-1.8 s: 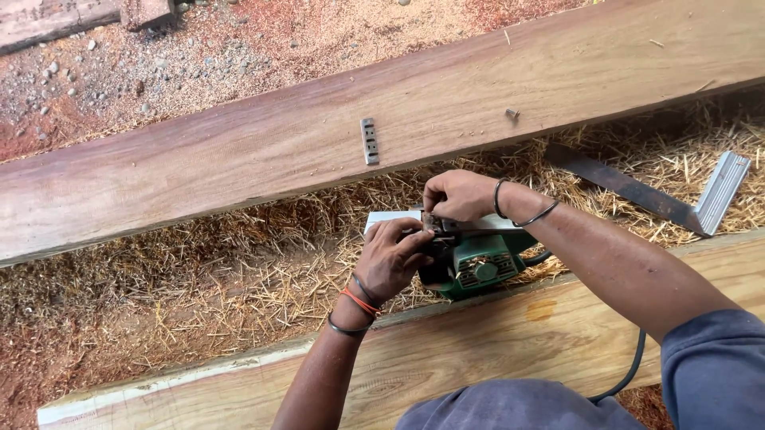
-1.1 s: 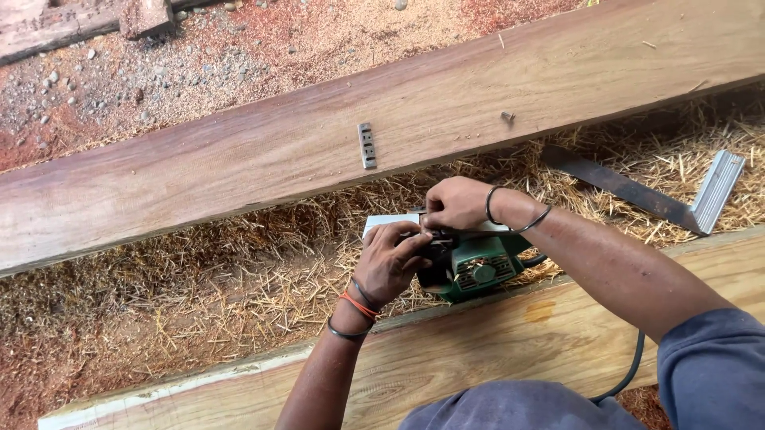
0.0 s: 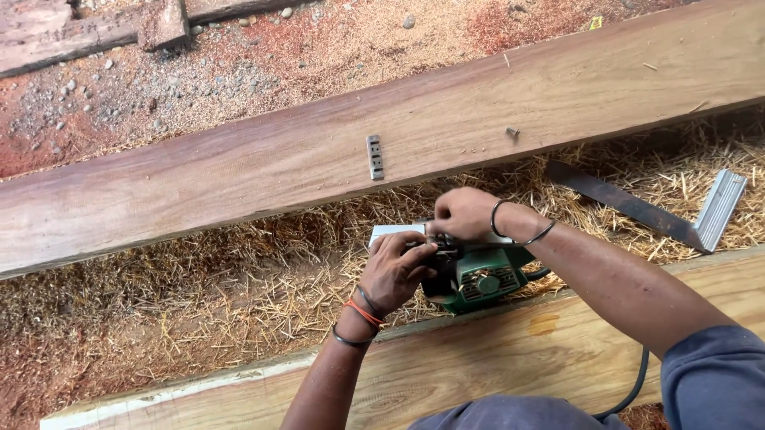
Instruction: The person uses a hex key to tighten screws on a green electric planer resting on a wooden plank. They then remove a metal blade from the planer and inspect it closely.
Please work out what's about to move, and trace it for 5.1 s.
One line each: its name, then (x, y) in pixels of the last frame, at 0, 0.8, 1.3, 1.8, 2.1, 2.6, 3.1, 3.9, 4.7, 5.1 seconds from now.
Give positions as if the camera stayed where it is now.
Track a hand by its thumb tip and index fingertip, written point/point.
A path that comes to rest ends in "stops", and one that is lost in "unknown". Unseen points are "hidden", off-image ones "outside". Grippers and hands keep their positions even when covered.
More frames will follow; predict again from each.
green electric planer: (471, 265) (470, 265) (469, 265) (469, 265) (468, 263) (466, 262) (465, 268) (464, 274) stops
small metal screw: hidden hidden hidden (438, 217) (455, 146) (456, 135) stops
left hand: (432, 271)/(438, 246) (433, 271)/(437, 246) (434, 271)/(437, 246) (432, 271)/(437, 244) (434, 271)/(437, 244) (434, 270)/(438, 242) (435, 272)/(428, 234) (432, 267)/(431, 211) (432, 262)/(435, 219) (432, 261)/(435, 218)
right hand: (436, 230)/(442, 231) (432, 227)/(434, 226) (433, 232)/(437, 232) (436, 219)/(441, 218) (458, 144)/(461, 145) (443, 169)/(438, 165) (441, 243)/(439, 237) (461, 229)/(454, 217) (453, 234)/(448, 227) (447, 251)/(448, 246)

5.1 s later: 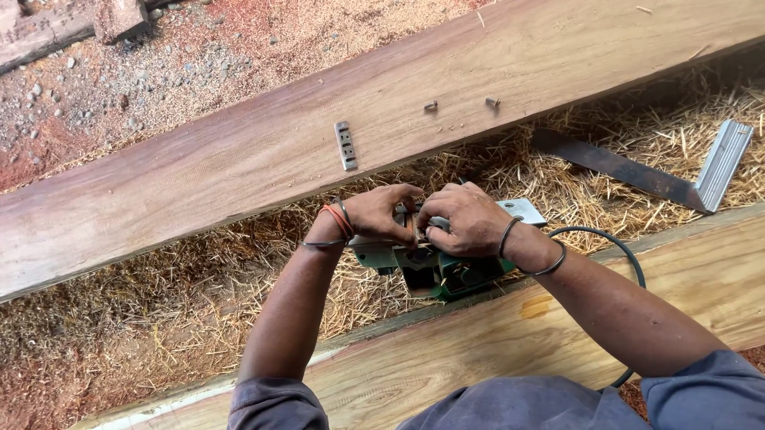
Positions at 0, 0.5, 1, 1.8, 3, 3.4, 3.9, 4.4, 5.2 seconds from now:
left hand: (416, 244)/(419, 196) (416, 242)/(420, 196) (414, 242)/(421, 197) (414, 240)/(419, 194) (408, 242)/(418, 200) (412, 242)/(411, 205) (417, 245)/(411, 209) stops
right hand: (430, 233)/(432, 227) (432, 240)/(435, 227) (431, 245)/(428, 226) (439, 245)/(430, 229) (431, 251)/(434, 232) (443, 215)/(437, 198) (455, 223)/(453, 203) (453, 228)/(452, 211) (454, 232)/(453, 213)

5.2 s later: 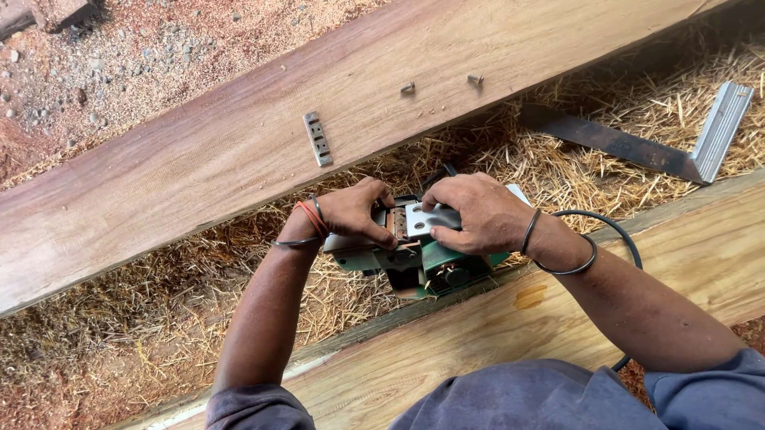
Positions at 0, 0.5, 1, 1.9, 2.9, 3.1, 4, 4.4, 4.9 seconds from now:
right hand: (434, 231)/(433, 211) (432, 234)/(429, 213) (422, 253)/(413, 233) (424, 254)/(408, 233) (423, 255)/(410, 234) (423, 255)/(410, 235) (421, 254)/(405, 233) (403, 225)/(404, 222) (397, 234)/(410, 232)

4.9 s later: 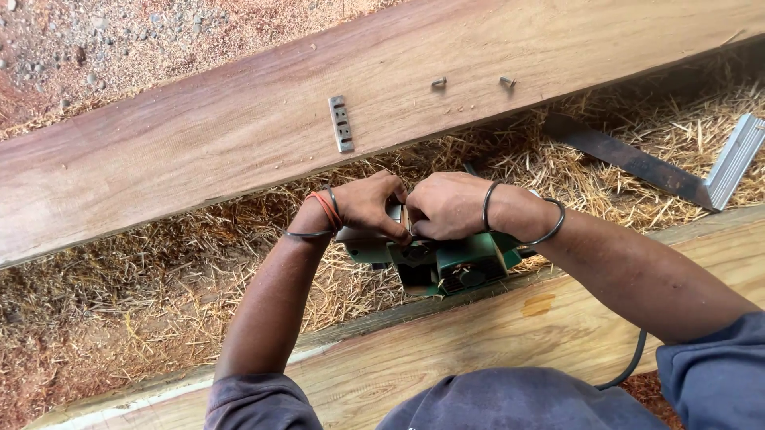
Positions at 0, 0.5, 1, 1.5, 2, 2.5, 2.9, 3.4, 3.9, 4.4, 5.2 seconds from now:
right hand: (416, 229)/(429, 229) (417, 229)/(425, 232) (416, 229)/(427, 232) (421, 230)/(429, 236) (423, 229)/(430, 234) (421, 231)/(423, 235) (421, 227)/(425, 229) (433, 227)/(436, 216) (440, 253)/(432, 241) (436, 308)/(427, 236) (440, 318)/(433, 231)

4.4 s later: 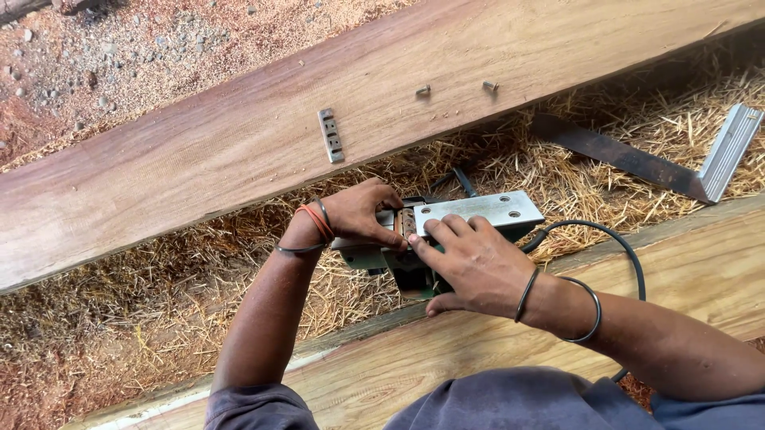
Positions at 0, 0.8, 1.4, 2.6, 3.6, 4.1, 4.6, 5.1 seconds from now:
green electric planer: (436, 248) (435, 249) (435, 250) (437, 258) (451, 272) stops
rusty metal planer blade: (405, 225) (405, 225) (396, 225) (327, 256) (415, 315) (498, 393) outside outside
left hand: (404, 245)/(397, 207) (401, 242)/(393, 210) (390, 242)/(384, 208) (326, 291)/(339, 228) (422, 360)/(403, 282) outside/(459, 387) outside/(516, 416) outside/(537, 419)
right hand: (429, 312)/(417, 241) (434, 322)/(421, 236) (435, 315)/(421, 236) (406, 232)/(423, 232) (425, 318)/(414, 311) (503, 403)/(495, 391) outside outside

